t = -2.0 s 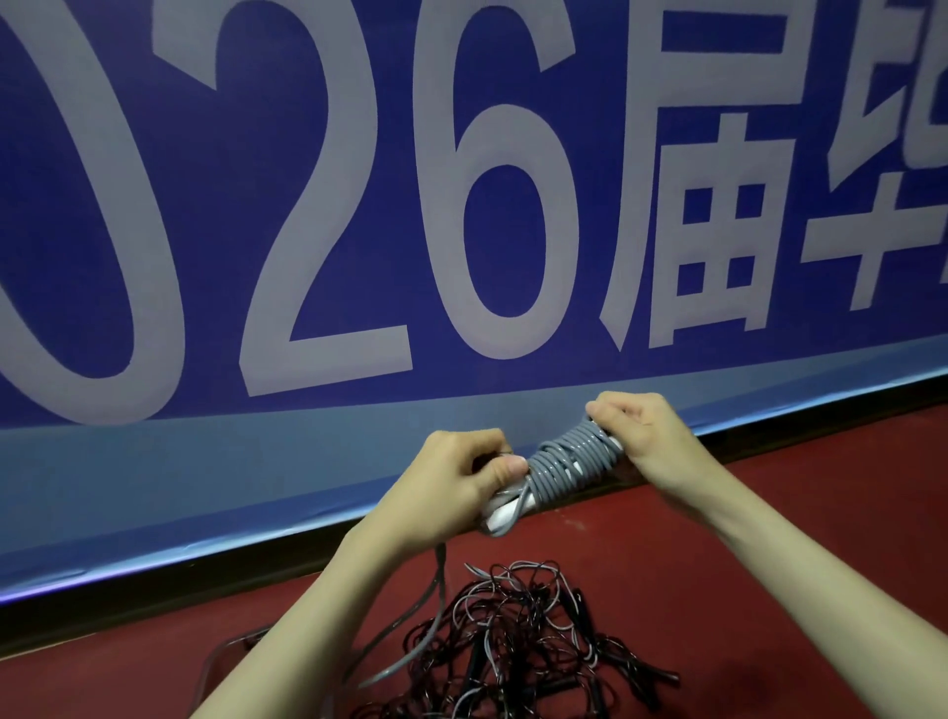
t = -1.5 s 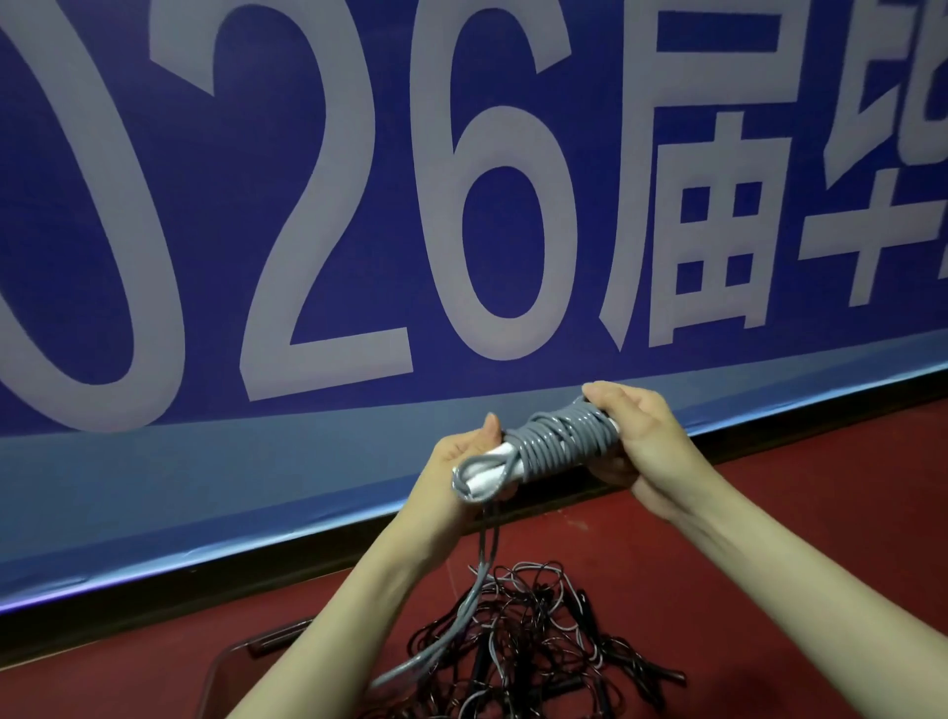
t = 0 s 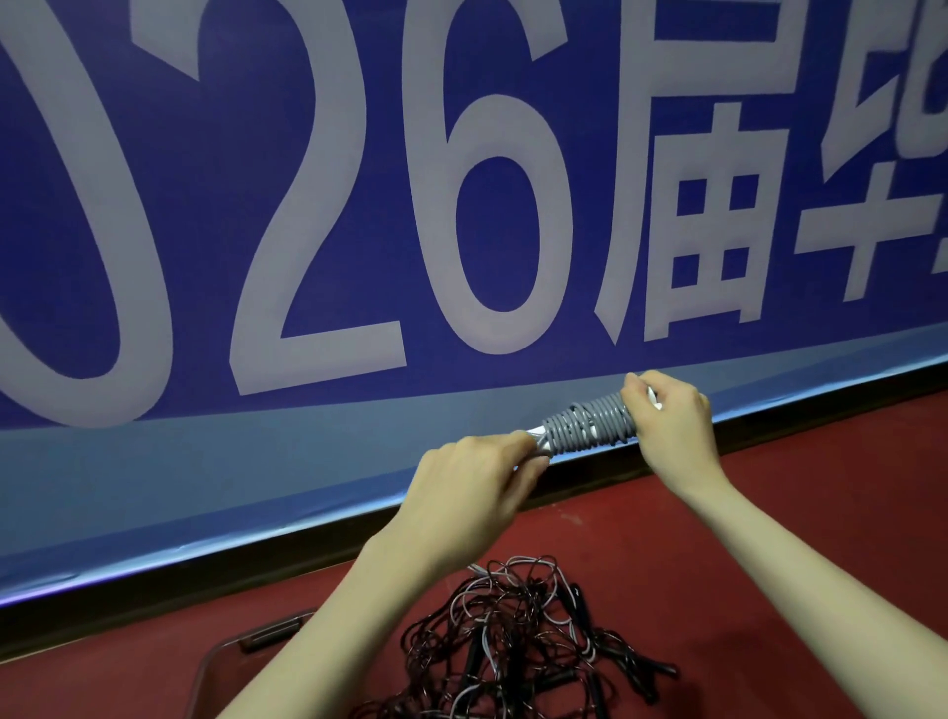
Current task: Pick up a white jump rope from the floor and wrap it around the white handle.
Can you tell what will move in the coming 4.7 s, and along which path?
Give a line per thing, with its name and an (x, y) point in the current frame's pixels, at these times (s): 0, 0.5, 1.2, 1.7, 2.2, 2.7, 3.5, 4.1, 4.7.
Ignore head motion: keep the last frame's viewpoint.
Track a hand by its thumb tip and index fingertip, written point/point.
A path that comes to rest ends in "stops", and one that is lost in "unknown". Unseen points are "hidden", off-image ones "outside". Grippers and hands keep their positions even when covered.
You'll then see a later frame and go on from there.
jump rope with white handles: (584, 427) (540, 448) (541, 405) (513, 415) (496, 431) (491, 436) (495, 411) (505, 448) (510, 434)
left hand: (548, 449)/(530, 460) (483, 421)/(489, 453) (504, 415)/(530, 428) (477, 378)/(506, 390) (464, 384)/(511, 406) (493, 403)/(501, 413) (463, 355)/(507, 394) (455, 403)/(502, 454) (481, 429)/(464, 456)
right hand: (633, 377)/(656, 413) (582, 384)/(605, 418) (622, 348)/(607, 399) (571, 375)/(592, 407) (574, 383)/(572, 430) (566, 394)/(568, 441) (564, 380)/(568, 414) (561, 405)/(562, 436) (572, 424)/(581, 436)

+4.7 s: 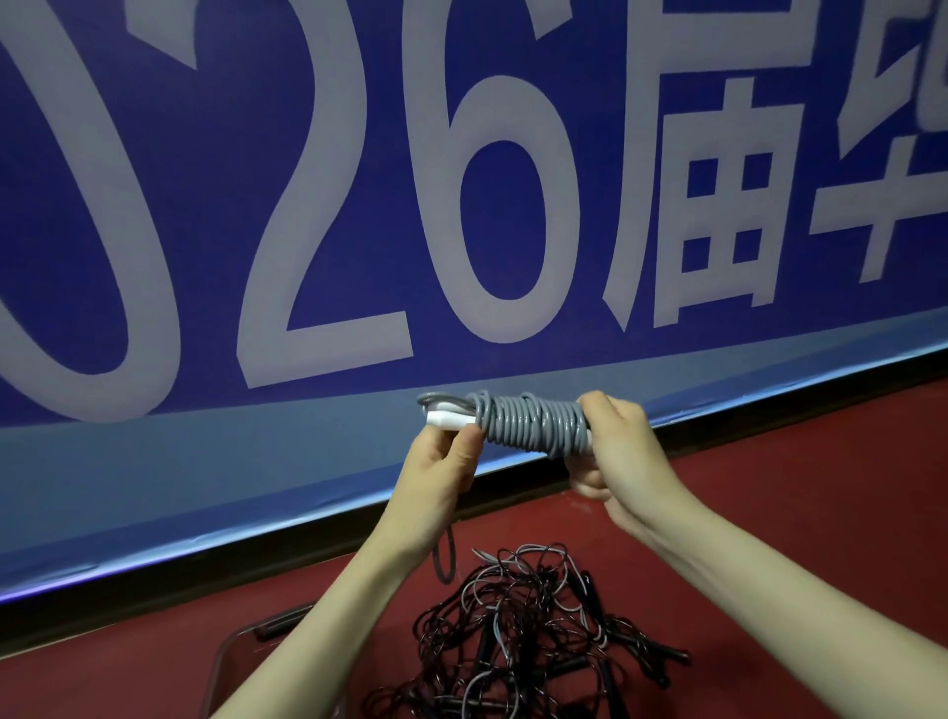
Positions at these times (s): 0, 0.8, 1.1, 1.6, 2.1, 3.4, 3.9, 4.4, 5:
jump rope with white handles: (518, 422) (549, 424) (564, 444) (574, 490) (554, 420) (507, 433) (513, 451) (522, 444) (528, 462)
left hand: (489, 418)/(473, 446) (527, 441)/(536, 481) (517, 462)/(499, 466) (521, 483)/(513, 504) (495, 419)/(517, 441) (448, 390)/(452, 443) (466, 415)/(479, 420) (465, 408)/(467, 417) (487, 436)/(473, 431)
right hand: (582, 412)/(591, 424) (607, 383)/(607, 409) (610, 395)/(626, 419) (601, 424)/(619, 455) (611, 400)/(597, 414) (512, 470)/(529, 413) (495, 485)/(479, 399) (501, 473)/(494, 387) (509, 496)/(489, 403)

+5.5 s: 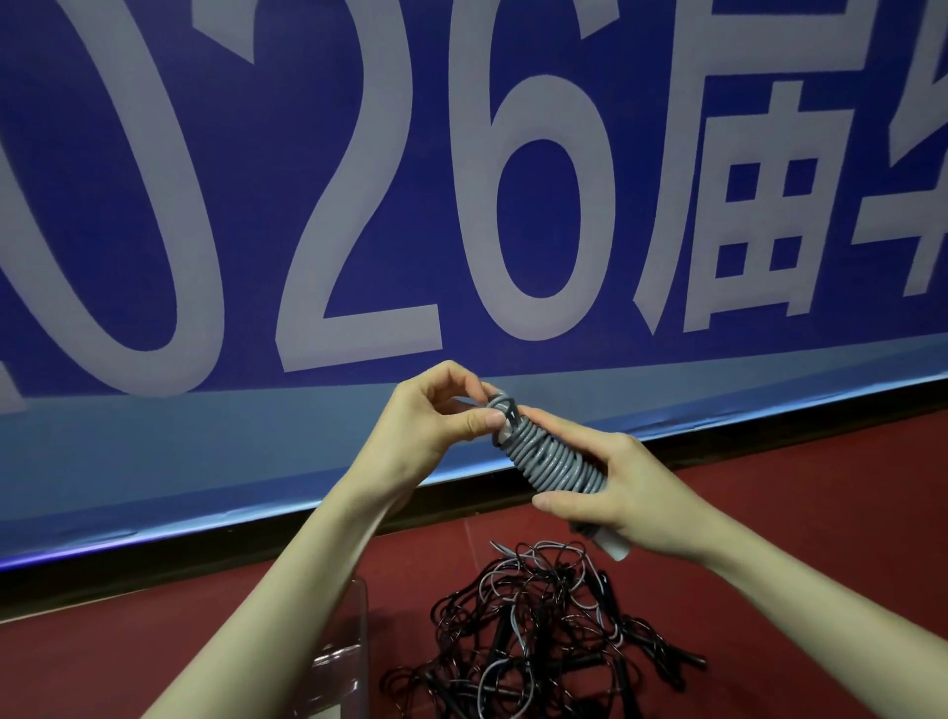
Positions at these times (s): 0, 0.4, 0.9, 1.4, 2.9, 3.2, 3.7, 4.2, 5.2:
jump rope with white handles: (551, 461) (550, 464) (556, 456) (555, 461) (564, 479) (570, 471) (572, 472) (574, 472) (538, 488)
left hand: (504, 420)/(484, 404) (498, 411)/(498, 386) (507, 403)/(496, 397) (497, 409)/(502, 405) (495, 437)/(503, 437) (501, 431)/(515, 437) (504, 454)/(523, 436) (497, 425)/(501, 421) (456, 431)/(459, 434)
right hand: (534, 498)/(513, 402) (534, 502)/(509, 406) (538, 493)/(517, 396) (545, 503)/(515, 415) (557, 518)/(525, 451) (567, 512)/(560, 462) (568, 515)/(561, 462) (561, 513)/(527, 429) (535, 522)/(505, 441)

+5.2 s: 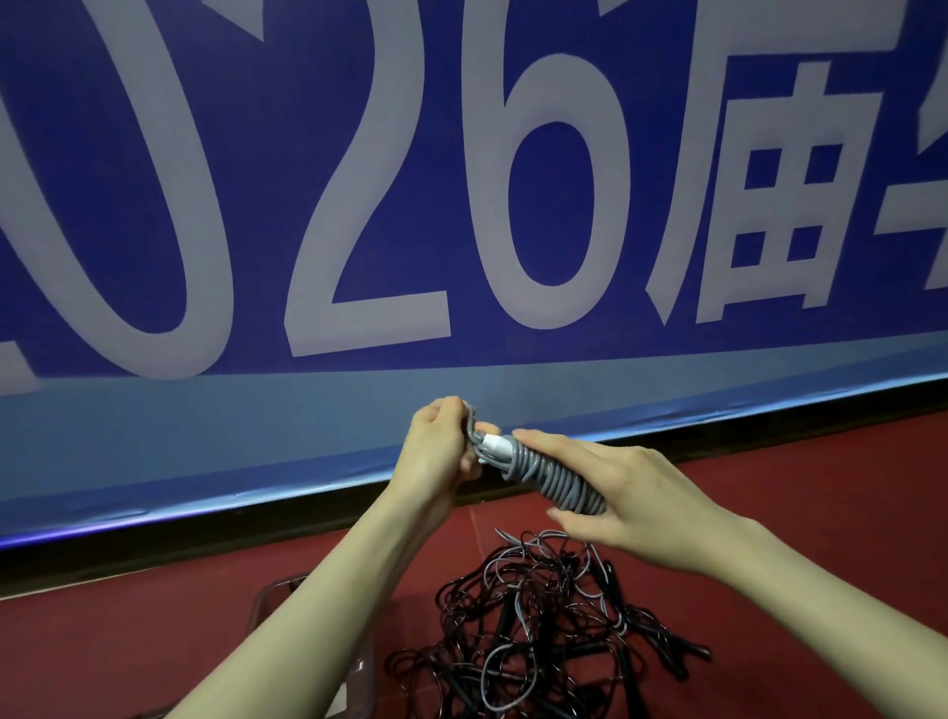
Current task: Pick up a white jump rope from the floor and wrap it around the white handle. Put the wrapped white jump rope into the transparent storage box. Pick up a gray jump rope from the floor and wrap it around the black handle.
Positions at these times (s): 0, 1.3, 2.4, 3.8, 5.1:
jump rope with white handles: (548, 476) (372, 554) (343, 708) hidden (332, 707)
left hand: (465, 417)/(469, 420) (356, 582)/(360, 562) (301, 706)/(315, 698) (461, 592)/(469, 595) (402, 615)/(410, 620)
right hand: (545, 510)/(515, 428) (416, 576)/(405, 539) (360, 642)/(370, 589) (574, 584)/(565, 582) (509, 619)/(500, 606)

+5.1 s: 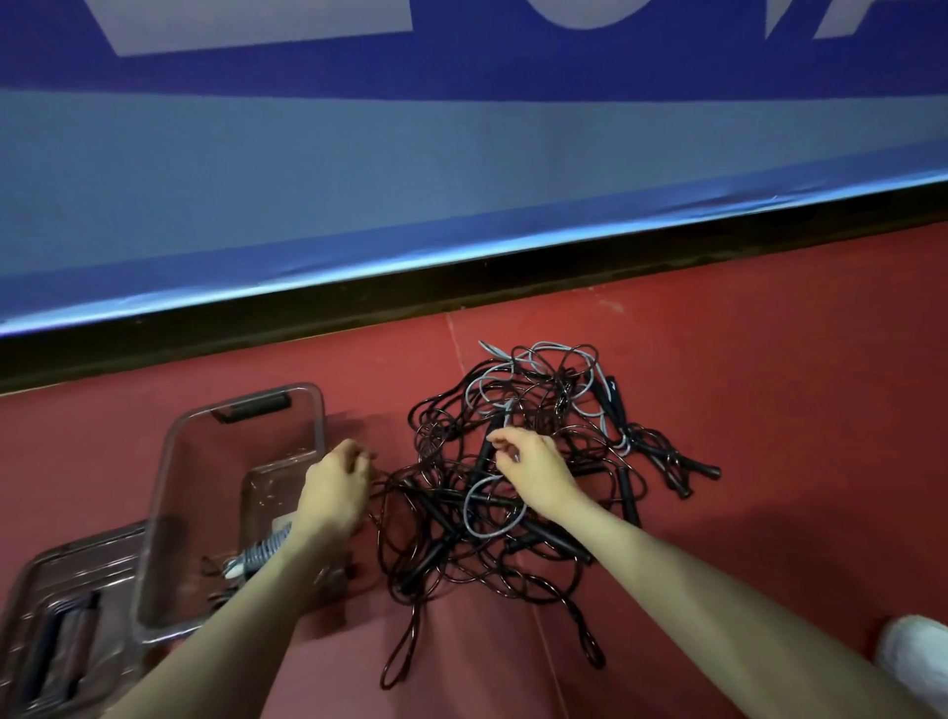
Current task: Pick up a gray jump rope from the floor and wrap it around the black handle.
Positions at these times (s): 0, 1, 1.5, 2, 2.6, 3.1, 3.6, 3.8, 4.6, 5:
gray jump rope with black handles: (530, 412) (550, 375) (608, 153) (649, 193) (588, 215) (607, 142) (549, 180) (607, 136) (711, 247) (662, 233)
left hand: (361, 454)/(373, 457) (351, 371)/(376, 369) (581, 311)/(536, 191) (646, 367)/(648, 348) (599, 27)/(638, 84) unknown
right hand: (499, 451)/(487, 435) (548, 310)/(546, 304) unknown

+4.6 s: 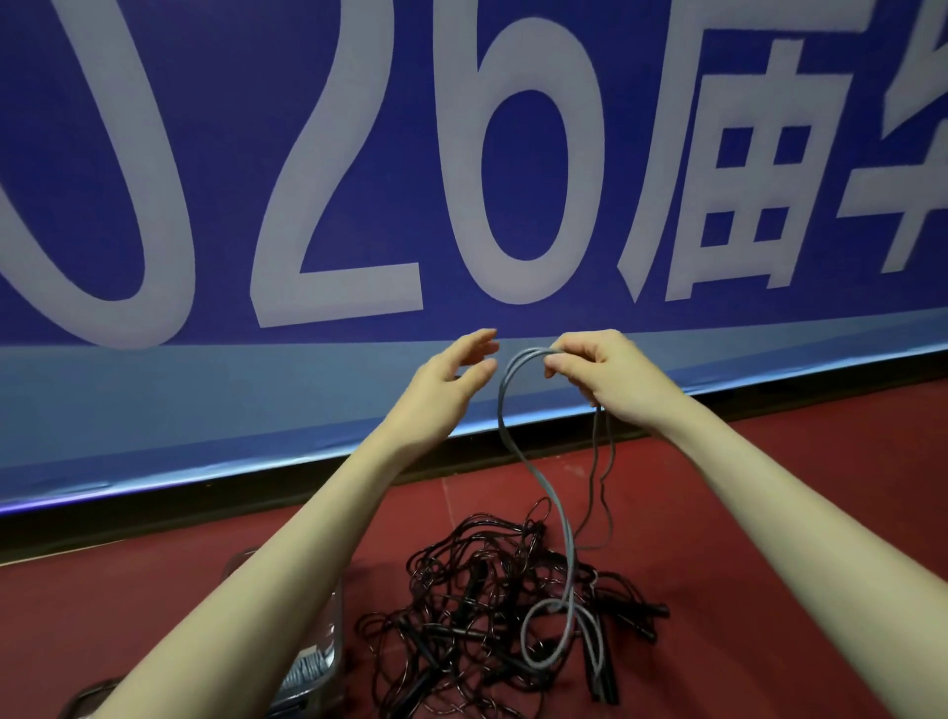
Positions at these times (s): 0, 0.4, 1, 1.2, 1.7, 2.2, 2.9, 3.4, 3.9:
gray jump rope with black handles: (555, 430) (525, 424) (489, 432) (495, 463) (511, 483) (493, 478) (474, 464) (452, 453) (435, 424)
left hand: (494, 362)/(504, 336) (508, 337)/(513, 374) (413, 301)/(430, 329) (396, 376)/(411, 400) (475, 409)/(483, 373) (504, 370)/(509, 388) (457, 334)/(472, 342) (386, 351)/(393, 351) (354, 387)/(365, 383)
right hand: (546, 355)/(550, 380) (529, 383)/(535, 405) (575, 462)/(574, 479) (571, 414)/(571, 434) (529, 368)/(531, 392) (513, 450)/(521, 458) (519, 517)/(530, 532) (543, 511)/(536, 522) (568, 420)/(571, 443)

